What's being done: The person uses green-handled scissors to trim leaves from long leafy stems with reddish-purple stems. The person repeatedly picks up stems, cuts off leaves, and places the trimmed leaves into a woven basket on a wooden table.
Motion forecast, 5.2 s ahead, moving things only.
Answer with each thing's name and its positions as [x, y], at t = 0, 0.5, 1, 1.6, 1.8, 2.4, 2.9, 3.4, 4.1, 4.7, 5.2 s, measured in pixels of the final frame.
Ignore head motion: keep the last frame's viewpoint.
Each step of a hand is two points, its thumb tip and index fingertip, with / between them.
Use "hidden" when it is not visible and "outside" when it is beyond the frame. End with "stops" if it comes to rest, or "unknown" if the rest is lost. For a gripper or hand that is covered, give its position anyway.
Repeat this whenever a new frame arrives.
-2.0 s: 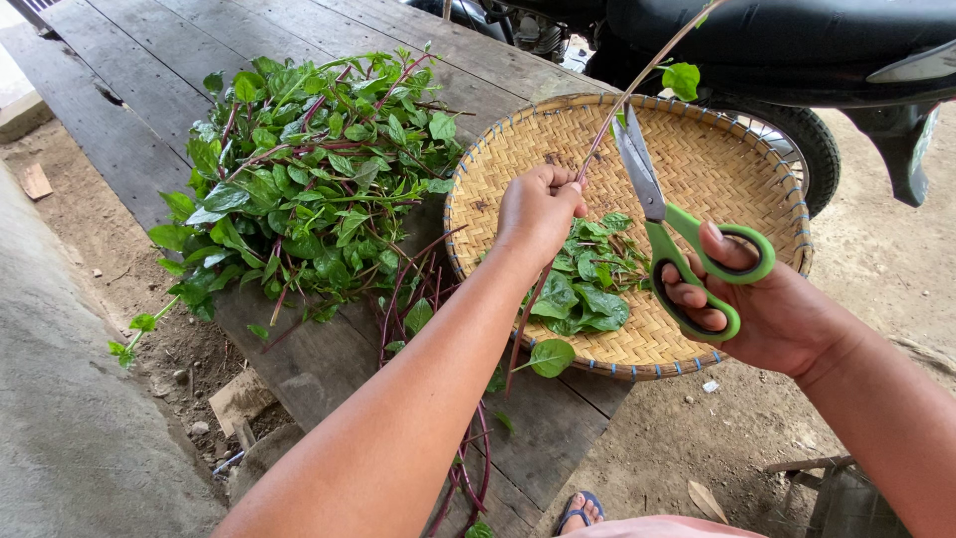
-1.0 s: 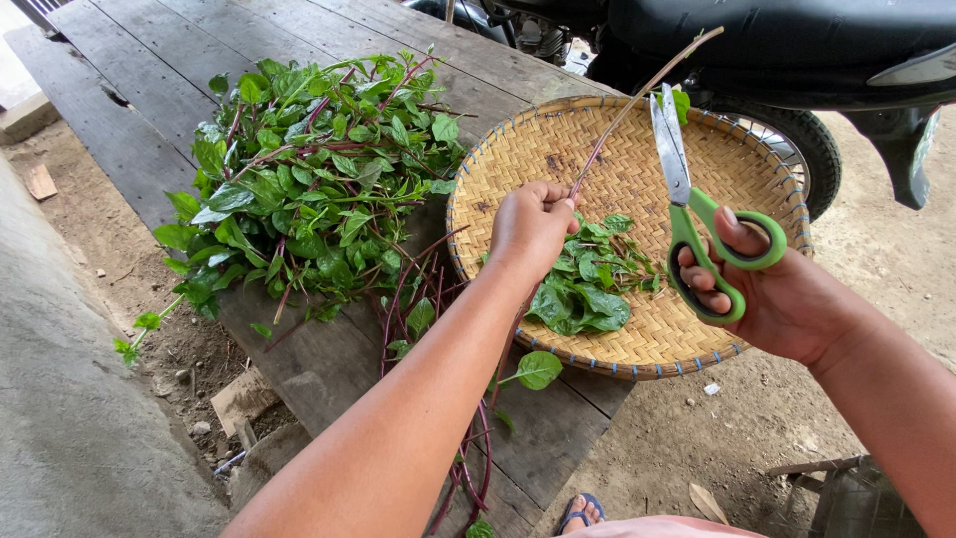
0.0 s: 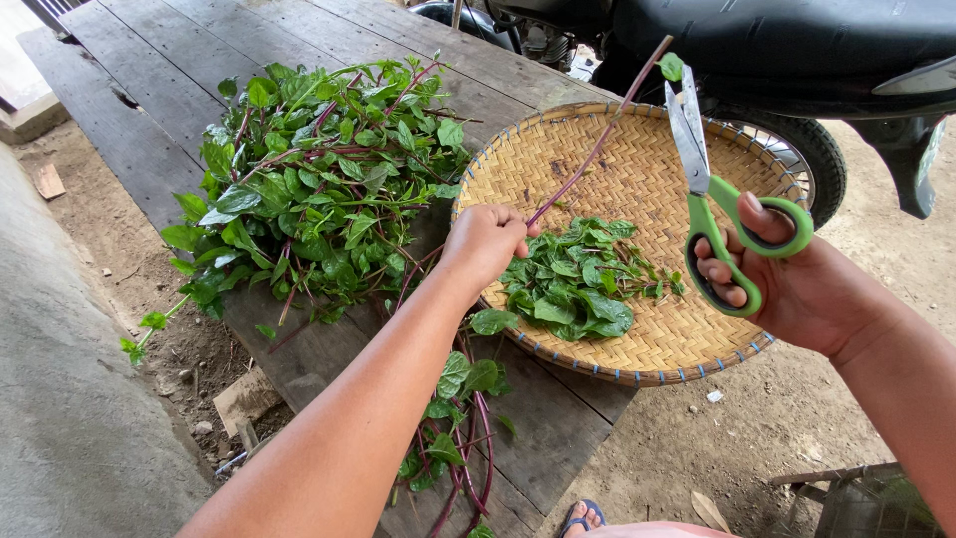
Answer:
green-handled scissors: [702, 191] [702, 185] [655, 215] [550, 264] [526, 274] [480, 279] [445, 263] [411, 230] [419, 223] [428, 239] [450, 266]
long, nearly bare tan-purple stem: [526, 226] [532, 237] [496, 233] [429, 318] [424, 340] [438, 346] stops
short purple stem with small leaves: hidden hidden hidden hidden hidden hidden hidden [340, 161] [340, 161] [325, 161] [316, 193]
left hand: [521, 229]/[532, 237] [526, 241]/[538, 249] [495, 237]/[503, 242] [433, 303]/[434, 312] [423, 324]/[425, 330] [406, 293]/[409, 286] [366, 238]/[365, 230] [325, 180]/[327, 174] [343, 180]/[339, 172] [292, 149]/[288, 160] [291, 186]/[290, 189]
right hand: [752, 197]/[705, 232] [749, 203]/[709, 222] [702, 214]/[660, 255] [586, 261]/[567, 297] [559, 271]/[545, 310] [508, 275]/[497, 310] [473, 262]/[466, 292] [433, 229]/[428, 255] [438, 225]/[435, 254] [456, 243]/[447, 275] [480, 265]/[470, 300]

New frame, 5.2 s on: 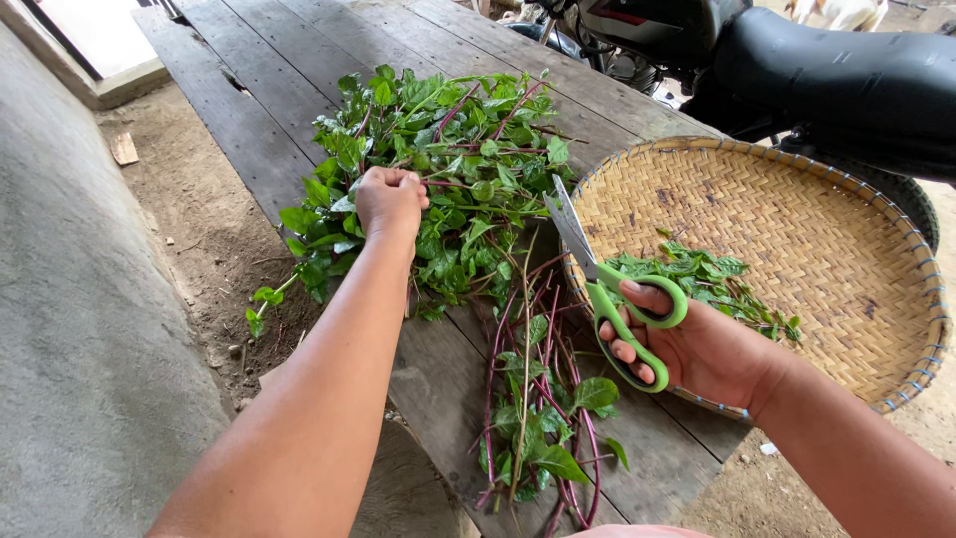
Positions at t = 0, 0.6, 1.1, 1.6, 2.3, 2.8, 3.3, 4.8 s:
green-handled scissors: [596, 278] [665, 295] [732, 294] [772, 308] [802, 314] [809, 313] [807, 310] [799, 308]
short purple stem with small leaves: [448, 185] [564, 192] [637, 210] [671, 224] [684, 224] [690, 219] [691, 218] [682, 224]
left hand: [414, 174]/[411, 177] [519, 187]/[514, 196] [591, 202]/[587, 210] [627, 223]/[624, 224] [624, 230]/[621, 228] [624, 225]/[624, 224] [627, 225]/[627, 223] [630, 234]/[632, 228]
right hand: [634, 281]/[610, 315] [683, 329]/[681, 363] [734, 346]/[750, 362] [777, 353]/[778, 375] [822, 345]/[810, 382] [830, 347]/[816, 382] [830, 352]/[809, 381] [807, 352]/[810, 375]

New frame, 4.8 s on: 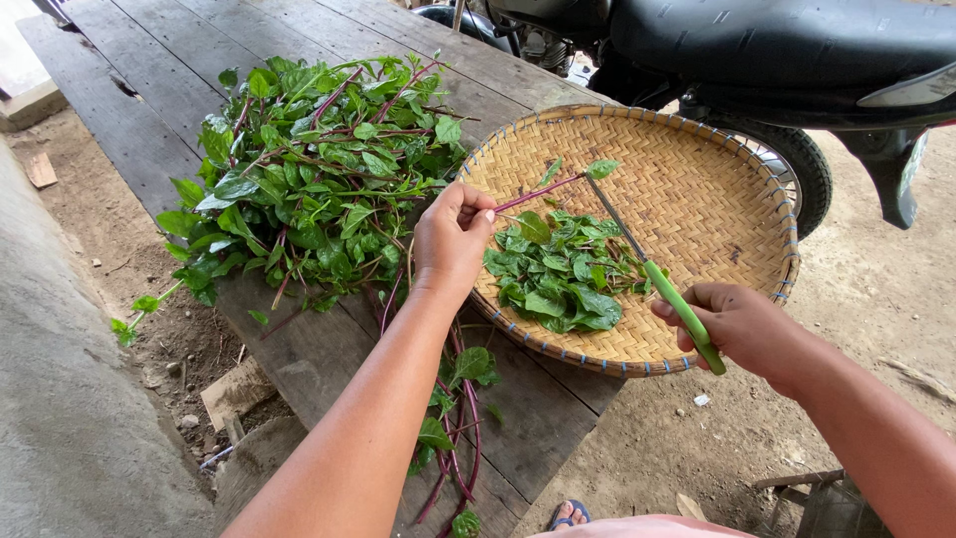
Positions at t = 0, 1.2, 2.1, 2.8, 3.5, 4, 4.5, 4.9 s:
green-handled scissors: [648, 266] [600, 283] [529, 314] [476, 304] [425, 249] [425, 221] [449, 232] [465, 230]
short purple stem with small leaves: [523, 199] [492, 218] [412, 293] hidden hidden hidden hidden hidden
left hand: [490, 213]/[489, 208] [479, 221]/[475, 218] [406, 309]/[399, 308] [392, 326]/[387, 323] [332, 236]/[316, 221] [387, 189]/[386, 177] [394, 191]/[395, 188] [361, 151]/[363, 140]
right hand: [653, 306]/[666, 327] [611, 320]/[627, 347] [543, 348]/[559, 369] [490, 339]/[504, 357] [432, 281]/[453, 300] [429, 250]/[450, 277] [448, 260]/[471, 293] [467, 261]/[485, 287]

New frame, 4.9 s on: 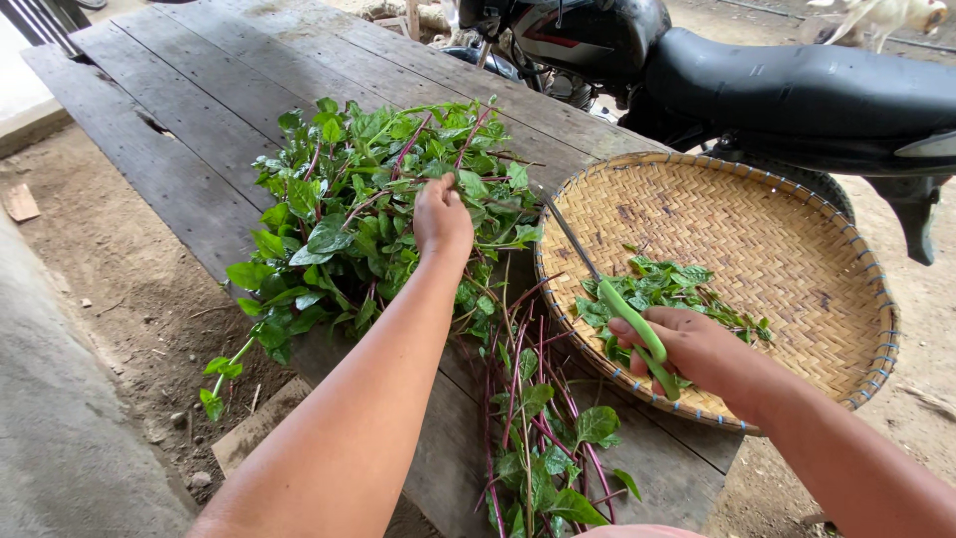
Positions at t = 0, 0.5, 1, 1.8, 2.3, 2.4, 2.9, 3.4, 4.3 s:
green-handled scissors: [600, 282] [655, 302] [753, 331] [822, 349] [804, 320] [802, 320] [793, 320] [806, 312] [805, 305]
slender dark reddish leafy stem: [454, 176] [531, 193] [641, 207] [651, 202] [657, 206] [667, 210] [690, 219] [683, 232] [678, 243]
left hand: [451, 189]/[450, 177] [524, 185]/[518, 173] [644, 207]/[644, 191] [654, 207]/[655, 191] [659, 211]/[640, 180] [667, 212]/[650, 183] [688, 221]/[679, 184] [683, 238]/[674, 203] [676, 252]/[669, 227]
right hand: [613, 319]/[617, 342] [663, 357]/[696, 367] [766, 386]/[791, 397] [856, 387]/[854, 421] [838, 363]/[836, 398] [827, 361]/[835, 398] [822, 366]/[829, 400] [831, 355]/[821, 384] [830, 347]/[822, 377]

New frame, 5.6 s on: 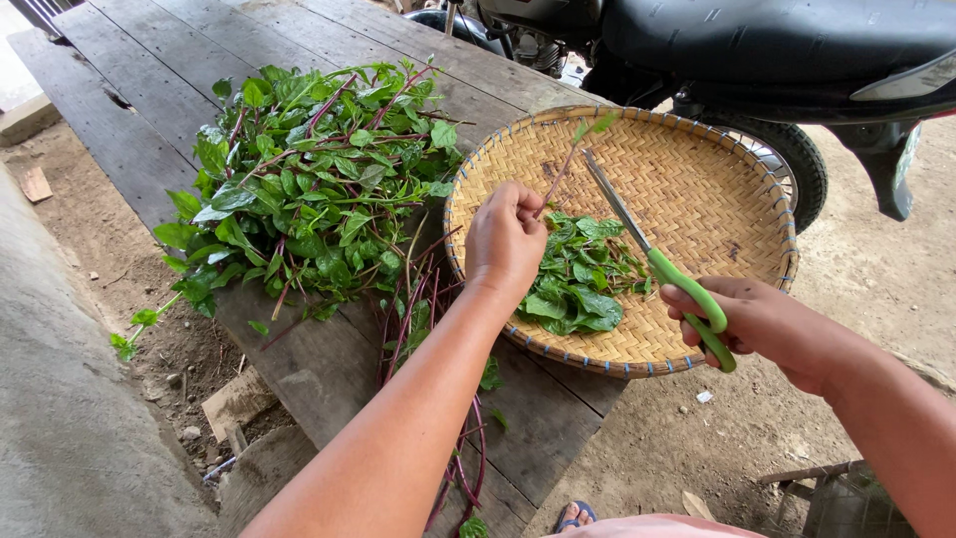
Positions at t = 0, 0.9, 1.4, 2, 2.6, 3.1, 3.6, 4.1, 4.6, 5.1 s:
green-handled scissors: [651, 254] [651, 259] [585, 279] [520, 269] [447, 245] [426, 234] [436, 233] [461, 247] [528, 242] [582, 254]
slender dark reddish leafy stem: [539, 211] [530, 227] [457, 265] hidden hidden hidden hidden hidden hidden hidden
long curved pinkish leafy stem: hidden hidden hidden [303, 161] [303, 161] [318, 168] [322, 169] [307, 145] [419, 120] [516, 128]
left hand: [532, 221]/[532, 207] [519, 235]/[524, 223] [460, 268]/[451, 260] [408, 294]/[391, 280] [340, 217]/[328, 204] [289, 180]/[282, 188] [323, 203]/[309, 209] [315, 186]/[316, 198] [411, 187]/[411, 196] [498, 208]/[500, 214]
right hand: [668, 286]/[671, 314] [667, 292]/[667, 322] [606, 314]/[604, 327] [542, 308]/[542, 320] [461, 285]/[468, 299] [435, 270]/[447, 285] [443, 265]/[459, 287] [473, 283]/[487, 306] [546, 284]/[549, 302] [614, 285]/[598, 310]

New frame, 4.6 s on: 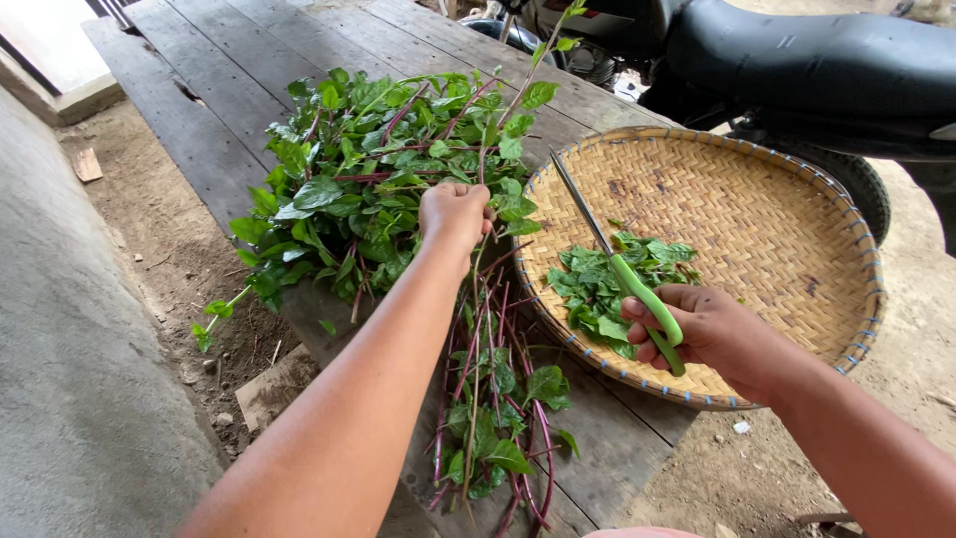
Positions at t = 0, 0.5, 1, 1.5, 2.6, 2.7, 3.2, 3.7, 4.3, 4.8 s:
green-handled scissors: [614, 260] [672, 277] [704, 280] [707, 280] [718, 281] [719, 280] [719, 284] [719, 287] [713, 290] [728, 274]
long curved pinkish leafy stem: [500, 126] [602, 142] [649, 148] [659, 156] [654, 168] [656, 168] [654, 170] [647, 172] [644, 176] [630, 187]
left hand: [486, 193]/[485, 201] [576, 221]/[575, 227] [617, 228]/[616, 237] [626, 235]/[621, 243] [611, 244]/[606, 252] [612, 245]/[607, 252] [650, 198]/[629, 183] [646, 188]/[636, 187] [641, 188]/[632, 195] [619, 203]/[612, 206]
right hand: [634, 305]/[629, 323] [708, 313]/[681, 336] [752, 309]/[711, 336] [753, 311]/[713, 337] [753, 311]/[726, 340] [755, 313]/[727, 341] [755, 318]/[728, 346] [757, 319]/[732, 350] [750, 321]/[728, 352] [752, 306]/[734, 335]

